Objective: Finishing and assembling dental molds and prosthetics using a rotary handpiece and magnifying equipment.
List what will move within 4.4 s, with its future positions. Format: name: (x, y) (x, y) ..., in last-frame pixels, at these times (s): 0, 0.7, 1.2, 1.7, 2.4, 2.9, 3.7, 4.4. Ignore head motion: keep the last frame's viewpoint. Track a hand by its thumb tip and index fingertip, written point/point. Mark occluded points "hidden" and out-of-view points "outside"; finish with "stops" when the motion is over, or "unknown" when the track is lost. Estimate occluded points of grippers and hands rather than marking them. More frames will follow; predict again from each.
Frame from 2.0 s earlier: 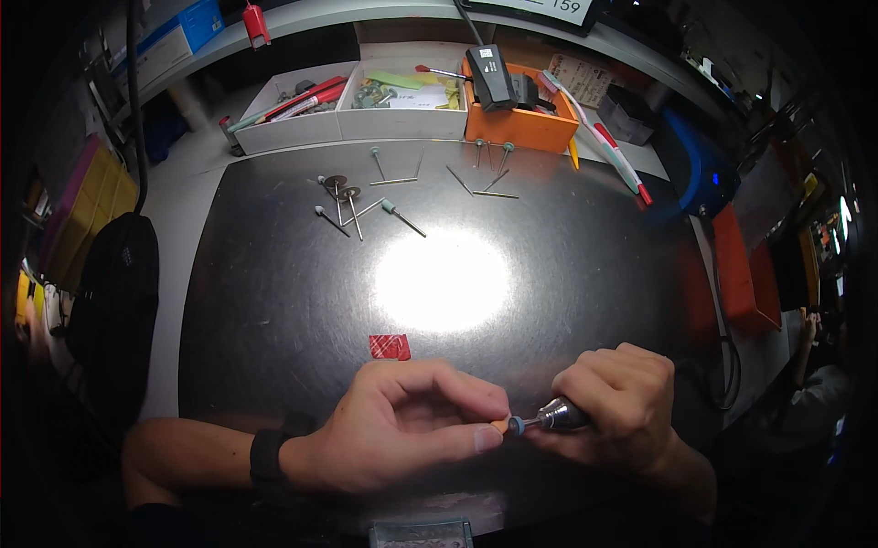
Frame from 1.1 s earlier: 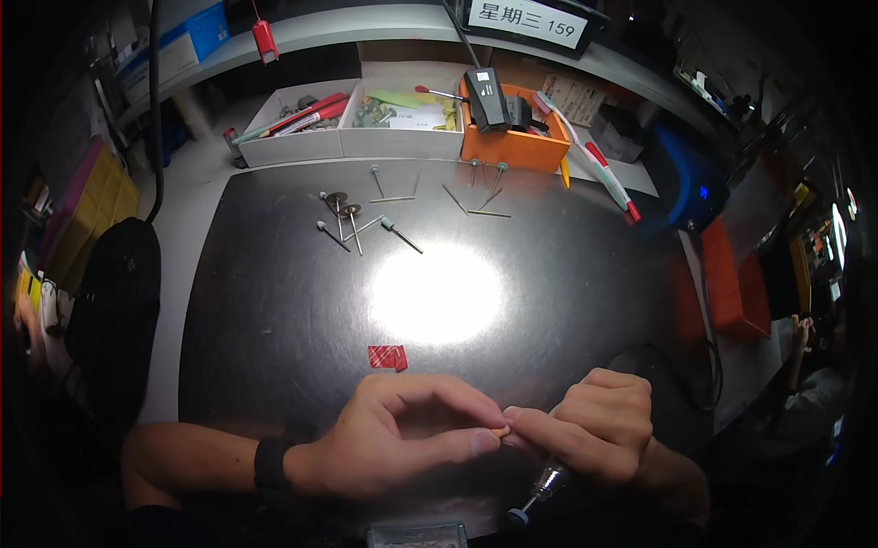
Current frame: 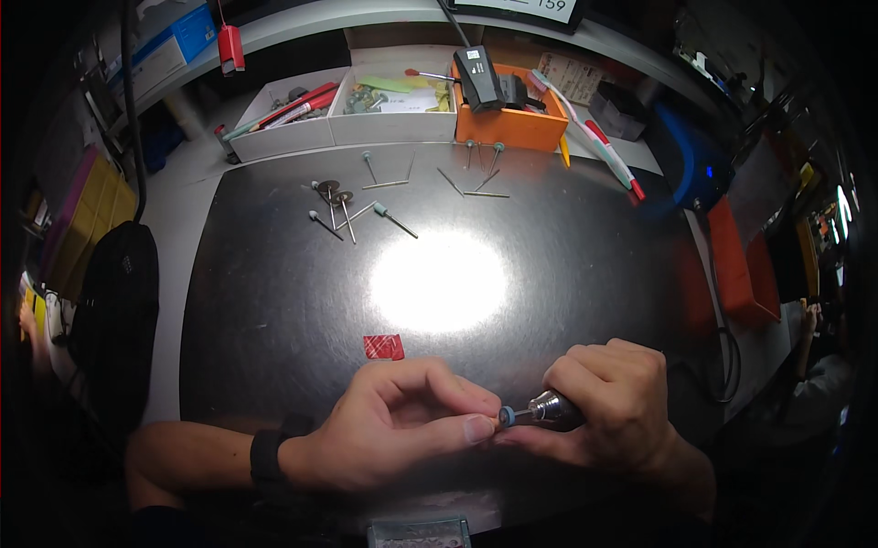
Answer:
rotary handpiece: (556, 407) (558, 416) (555, 414) (553, 412) (560, 433) (558, 477) (557, 468) (556, 409)
blue polishing wheel bur: (512, 415) (513, 428) (509, 424) (507, 422) (515, 457) (523, 517) (525, 504) (514, 419)
small white dental crown: hidden hidden hidden hidden (501, 428) (508, 425) (510, 413) (489, 423)
left hand: (477, 430)/(478, 419) (476, 431)/(477, 421) (477, 438)/(476, 423) (478, 444)/(475, 425) (473, 435)/(471, 421) (480, 431)/(488, 424) (481, 418)/(487, 398) (479, 415)/(472, 406)
right hand: (499, 433)/(571, 402) (503, 434)/(576, 409) (501, 435)/(573, 407) (500, 436)/(575, 408) (517, 426)/(572, 408) (506, 434)/(521, 413) (511, 422)/(519, 397) (495, 424)/(571, 402)

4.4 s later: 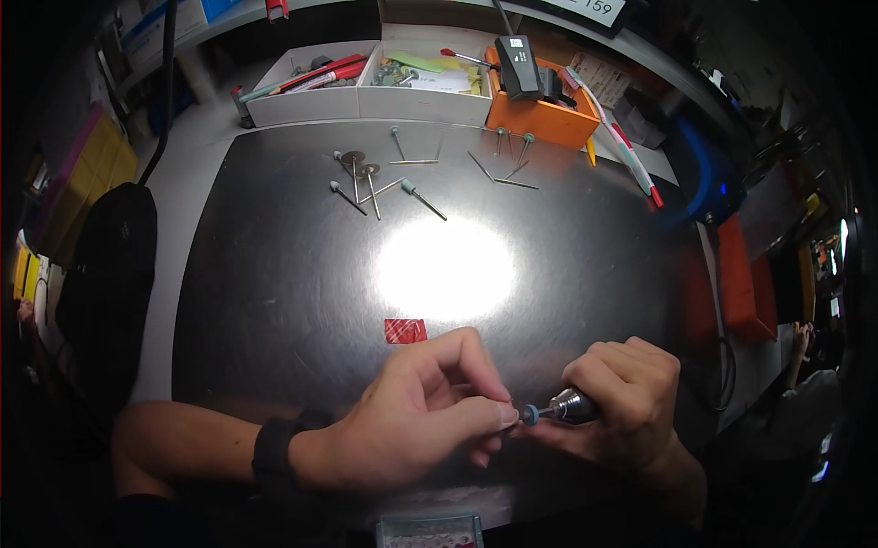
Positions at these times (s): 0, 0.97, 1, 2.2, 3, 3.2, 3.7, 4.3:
rotary handpiece: (576, 406) (569, 417) (569, 414) (565, 420) (575, 416) (572, 414) (566, 411) (567, 420)
blue polishing wheel bur: (534, 414) (527, 427) (527, 425) (519, 431) (532, 431) (529, 427) (523, 419) (523, 431)
small white dental crown: (517, 416) (514, 422) (514, 422) (511, 431) (518, 434) (515, 429) (511, 419) (516, 425)
left hand: (508, 409)/(500, 399) (504, 418)/(495, 402) (504, 418)/(495, 402) (501, 429)/(489, 411) (501, 437)/(495, 409) (499, 436)/(500, 399) (500, 423)/(484, 373) (500, 425)/(482, 382)

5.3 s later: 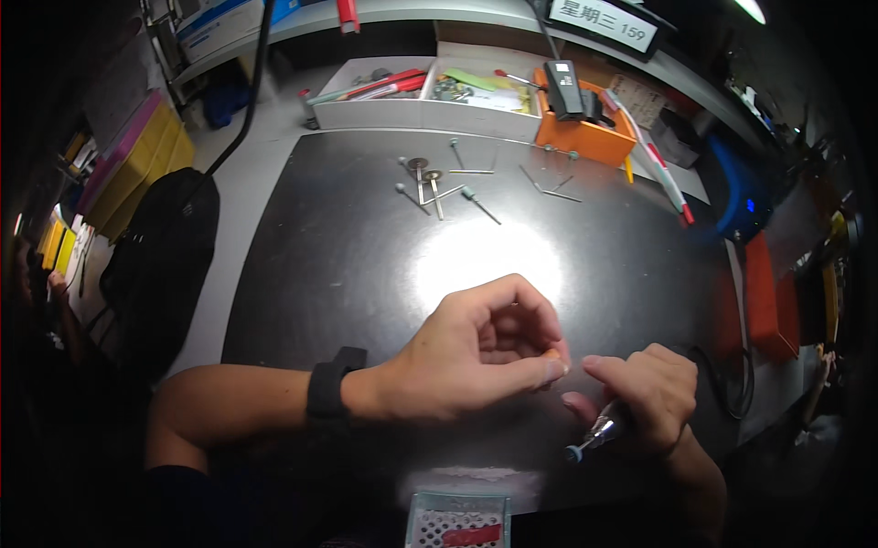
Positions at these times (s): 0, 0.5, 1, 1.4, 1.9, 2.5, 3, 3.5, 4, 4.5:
rotary handpiece: (609, 423) (607, 455) (618, 395) (608, 412) (600, 450) (624, 333) (627, 321) (574, 325) (560, 329) (550, 336)
blue polishing wheel bur: (579, 449) (571, 492) (581, 401) (567, 426) (563, 482) (565, 318) (612, 240) (570, 226) (541, 218) (541, 218)
small orange tooth die: (551, 356) (560, 379) (560, 378) (560, 378) (559, 377) hidden hidden (524, 327) stops
small white dental crown: (565, 367) (570, 395) (566, 397) (567, 390) (566, 387) hidden hidden (551, 360) stops
left hand: (557, 374)/(550, 337) (555, 397)/(562, 365) (552, 401)/(558, 375) (550, 394)/(556, 368) (552, 392)/(561, 360) (618, 365)/(638, 314) (675, 254)/(650, 312) (541, 162)/(537, 168) (446, 139)/(448, 132) (461, 146)/(454, 139)
right hand: (568, 395)/(594, 366) (578, 400)/(585, 378) (563, 399)/(633, 392) (558, 411)/(625, 398) (574, 397)/(585, 377) (591, 353)/(636, 246) (566, 375)/(573, 331) (551, 394)/(537, 340) (542, 397)/(538, 359) (535, 404)/(532, 360)

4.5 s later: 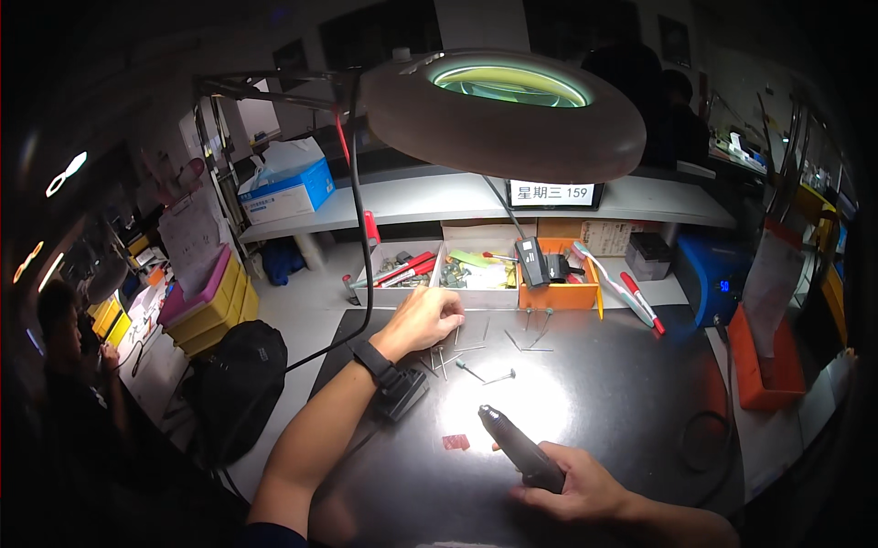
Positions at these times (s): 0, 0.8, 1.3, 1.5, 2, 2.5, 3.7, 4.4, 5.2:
rotary handpiece: (523, 451) (525, 449) (556, 438) (550, 439) (599, 394) (587, 403) stops
small green-tipped bur: (456, 327) (456, 327) (456, 327) (456, 327) (456, 327) (483, 342) hidden hidden hidden
left hand: (461, 318)/(456, 312) (515, 329)/(515, 319) (552, 325)/(551, 322) (537, 337)/(545, 329) (465, 315)/(477, 304) (479, 334)/(486, 325) (484, 357)/(493, 339) (489, 320)/(498, 311) (514, 347)/(514, 340)
right hand: (511, 497)/(513, 469) (512, 493)/(511, 464) (537, 480)/(551, 489) (537, 477)/(553, 489) (567, 433)/(577, 447) (559, 444)/(572, 454) (561, 445)/(571, 452) unknown

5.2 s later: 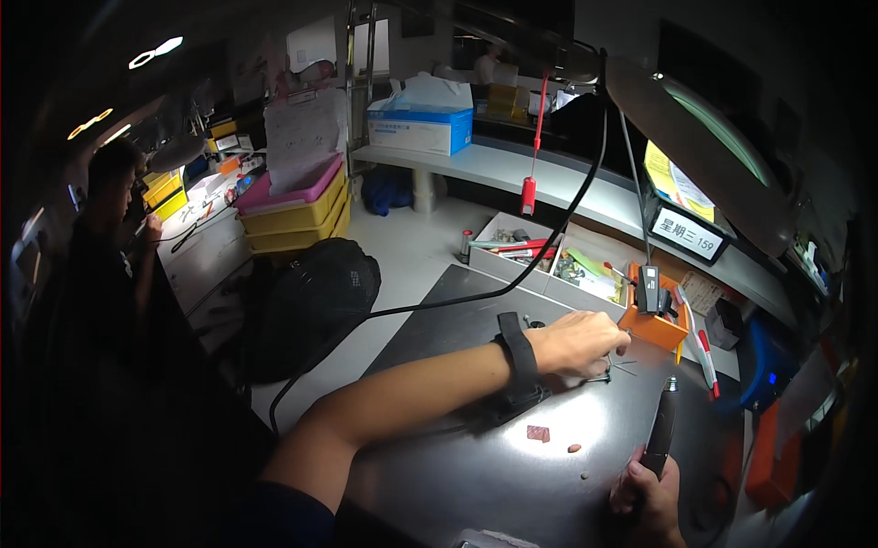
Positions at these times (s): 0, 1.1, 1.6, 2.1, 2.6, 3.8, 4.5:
rotary handpiece: (660, 434) (649, 431) (643, 437) (661, 437) (684, 453) (710, 427) (686, 443)
small white dental crown: (584, 475) (584, 475) (584, 475) (584, 475) hidden (596, 466) (604, 415)
green disc bur: hidden (653, 352) (641, 364) (638, 367) (591, 399) (672, 516) (645, 514)
left hand: (603, 361)/(604, 354) (654, 340)/(653, 335) (637, 344)/(635, 336) (634, 415)/(655, 356) (645, 458)/(665, 434) (592, 463)/(602, 464) (593, 411)/(603, 412)
right hand: (635, 463)/(635, 472) (619, 479)/(623, 474) (604, 483)/(603, 475) (612, 484)/(601, 476) (618, 460)/(652, 413) (724, 454)/(730, 390) (666, 460)/(685, 415)

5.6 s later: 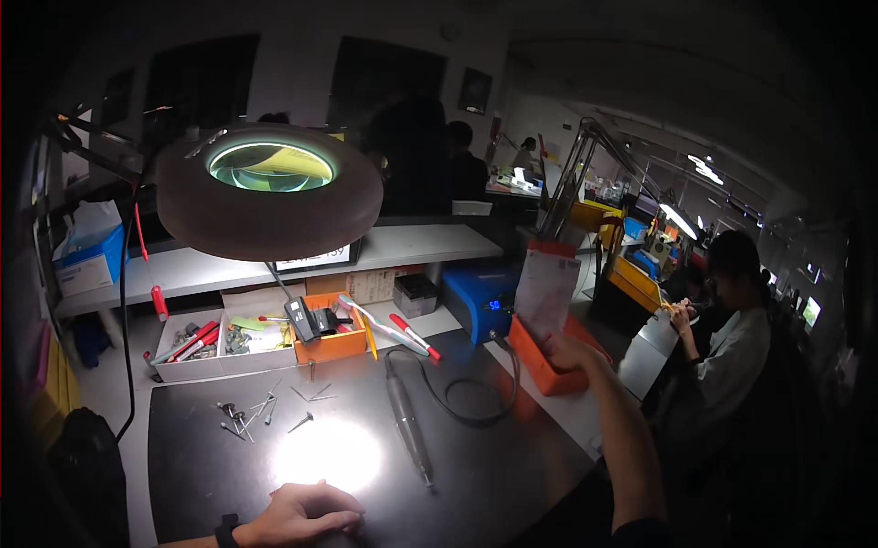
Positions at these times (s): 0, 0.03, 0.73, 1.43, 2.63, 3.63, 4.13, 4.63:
orange dental arch model: hidden hidden hidden hidden (320, 476) (362, 507) (351, 516) (351, 509)
left hand: (349, 518)/(360, 513) (350, 518)/(360, 513) (330, 490)/(339, 484) (329, 492)/(336, 488) (283, 454)/(289, 449) (307, 477)/(321, 470) (307, 477)/(320, 470) (324, 487)/(330, 479)
right hand: (543, 364)/(539, 351) (544, 360)/(542, 346) (544, 370)/(531, 356) (554, 342)/(549, 334) (348, 493)/(333, 478) (391, 513)/(371, 491) (379, 509)/(380, 493) (382, 512)/(371, 490)

